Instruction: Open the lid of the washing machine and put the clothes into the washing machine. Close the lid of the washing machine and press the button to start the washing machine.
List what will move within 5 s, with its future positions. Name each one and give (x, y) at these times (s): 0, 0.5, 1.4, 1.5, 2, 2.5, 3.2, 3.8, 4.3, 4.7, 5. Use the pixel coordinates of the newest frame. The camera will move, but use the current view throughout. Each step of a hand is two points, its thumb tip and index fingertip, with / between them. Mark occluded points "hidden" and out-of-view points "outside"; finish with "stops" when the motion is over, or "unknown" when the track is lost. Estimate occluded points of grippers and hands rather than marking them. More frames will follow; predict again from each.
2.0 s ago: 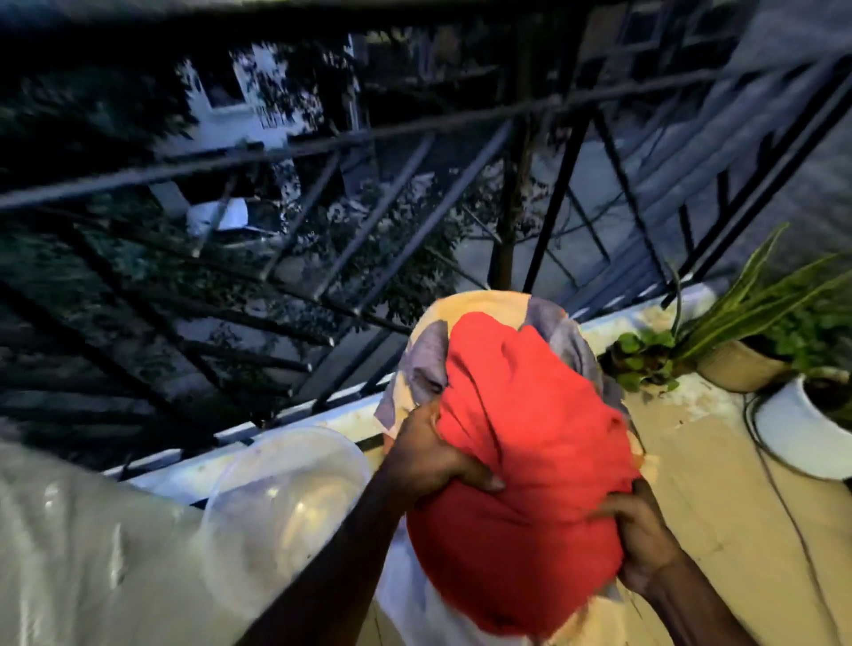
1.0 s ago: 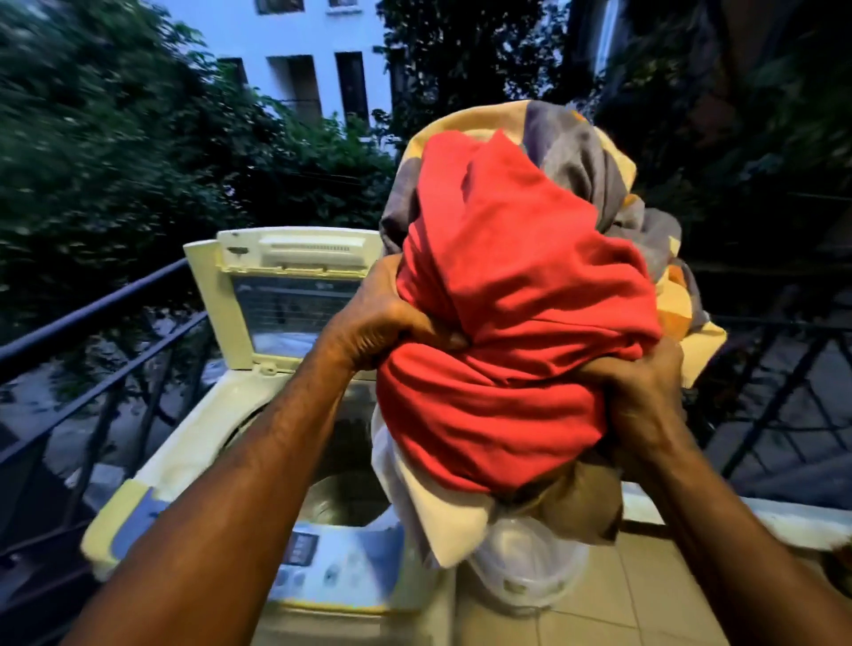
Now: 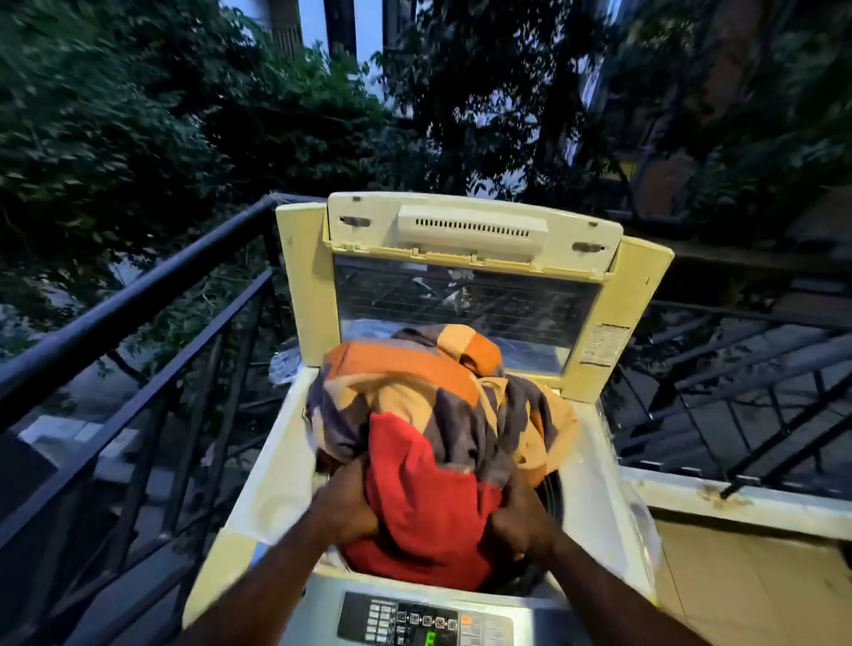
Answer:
bundle of red and patterned clothes: (435, 450) (421, 507) (435, 519) (431, 511) (431, 511) (431, 511) (431, 511) (431, 511) (431, 511) hidden hidden
washing machine lid: (463, 296) (463, 296) (463, 296) (463, 296) (463, 296) (463, 296) (462, 306) (457, 359) (446, 444) (439, 487) (438, 495)
left hand: (393, 520)/(391, 464) (418, 502)/(413, 471) (436, 468)/(423, 424) (439, 446)/(425, 395) (473, 290)/(453, 205) (467, 216)/(451, 165) (457, 239)/(446, 197) (447, 354)/(443, 323) (432, 532)/(427, 489) outside/(429, 576) outside/(446, 572)
right hand: (470, 513)/(475, 462) (470, 507)/(471, 500) (470, 474)/(482, 425) (472, 452)/(488, 394) (510, 289)/(542, 201) (500, 241)/(528, 180) (499, 252)/(520, 204) (516, 380)/(512, 318) (493, 548)/(481, 482) (459, 634)/(469, 552) outside/(468, 564)

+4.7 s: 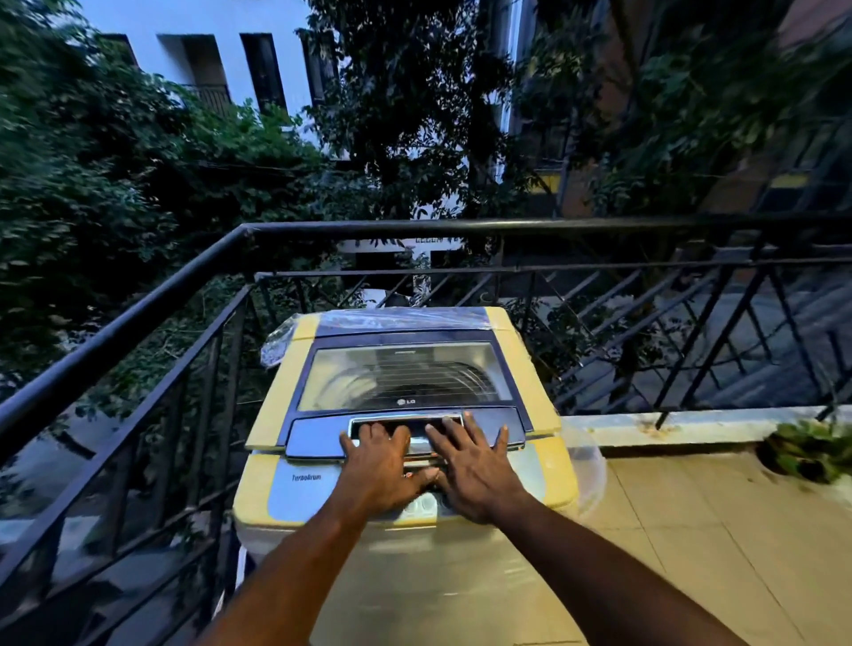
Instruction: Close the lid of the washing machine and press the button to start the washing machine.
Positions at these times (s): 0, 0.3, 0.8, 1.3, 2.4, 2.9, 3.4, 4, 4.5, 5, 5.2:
left hand: (438, 470)/(406, 446) (435, 486)/(418, 441) (431, 497)/(414, 437) (388, 524)/(363, 451) (370, 569)/(341, 498) stops
right hand: (430, 469)/(430, 423) (425, 477)/(430, 430) (419, 498)/(432, 433) (449, 515)/(479, 439) (453, 568)/(470, 493) (452, 565)/(472, 498) (451, 557)/(470, 490) (454, 563)/(472, 491) (455, 556)/(473, 491) (458, 565)/(470, 493) (452, 560)/(470, 489)

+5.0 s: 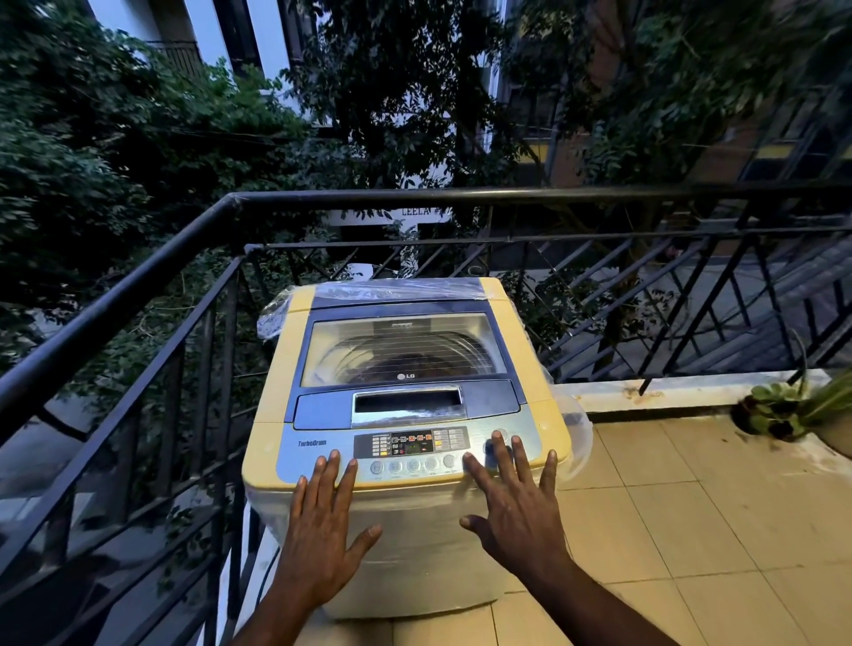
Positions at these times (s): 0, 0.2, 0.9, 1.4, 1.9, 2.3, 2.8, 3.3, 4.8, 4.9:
left hand: (377, 522)/(350, 464) (374, 522)/(350, 462) (370, 516)/(349, 464) (370, 518)/(351, 466) (369, 515)/(349, 461) (370, 513)/(351, 462) (371, 515)/(350, 464) (370, 514)/(350, 463) (416, 423)/(405, 385) (447, 414)/(435, 376)
right hand: (461, 517)/(471, 452) (455, 513)/(470, 449) (480, 497)/(502, 438) (476, 498)/(496, 440) (473, 500)/(494, 440) (474, 503)/(495, 443) (478, 503)/(493, 443) (477, 513)/(496, 439) (497, 446)/(534, 378) (515, 438)/(563, 371)

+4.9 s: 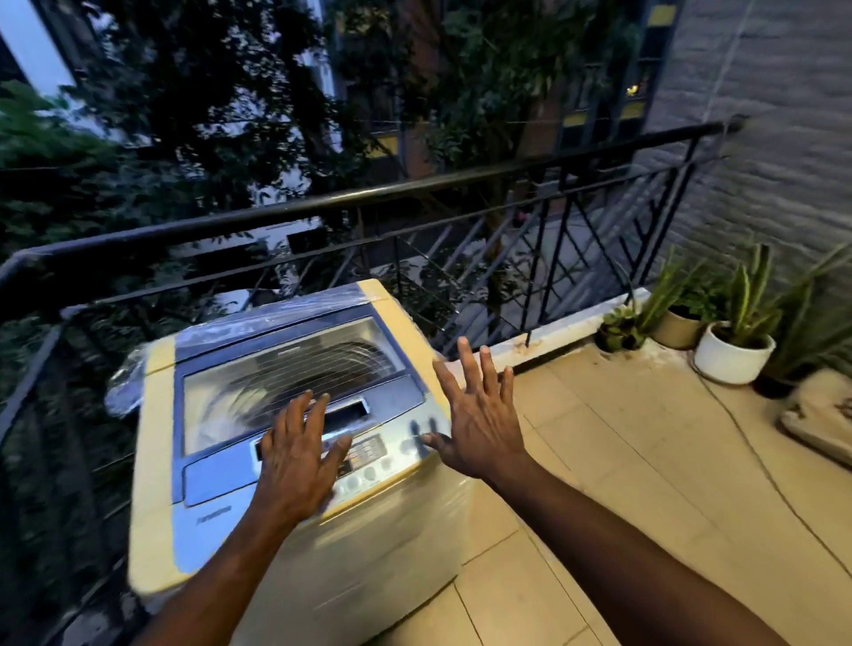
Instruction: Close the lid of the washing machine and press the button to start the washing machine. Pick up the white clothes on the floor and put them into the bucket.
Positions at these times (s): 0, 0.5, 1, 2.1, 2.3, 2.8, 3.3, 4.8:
bunch of white clothes: hidden hidden outside outside outside outside outside (643, 600)
left hand: (351, 431)/(332, 395) (558, 360)/(534, 322) (760, 400)/(740, 362) (794, 638)/(793, 613) outside/(770, 635) (738, 611)/(733, 602) (656, 548)/(654, 531) (667, 573)/(650, 562)
right hand: (423, 429)/(448, 354) (583, 388)/(628, 321) (777, 451)/(850, 398) outside outside (724, 614)/(729, 614) outside (687, 605)/(727, 617)

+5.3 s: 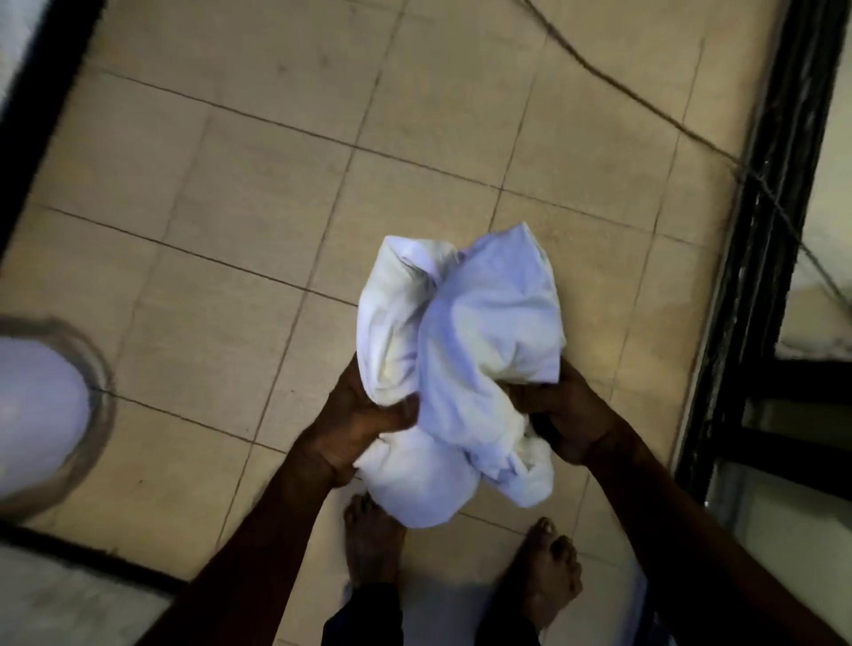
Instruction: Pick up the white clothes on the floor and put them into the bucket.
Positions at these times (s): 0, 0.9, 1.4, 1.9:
bunch of white clothes: (459, 370) hidden outside outside

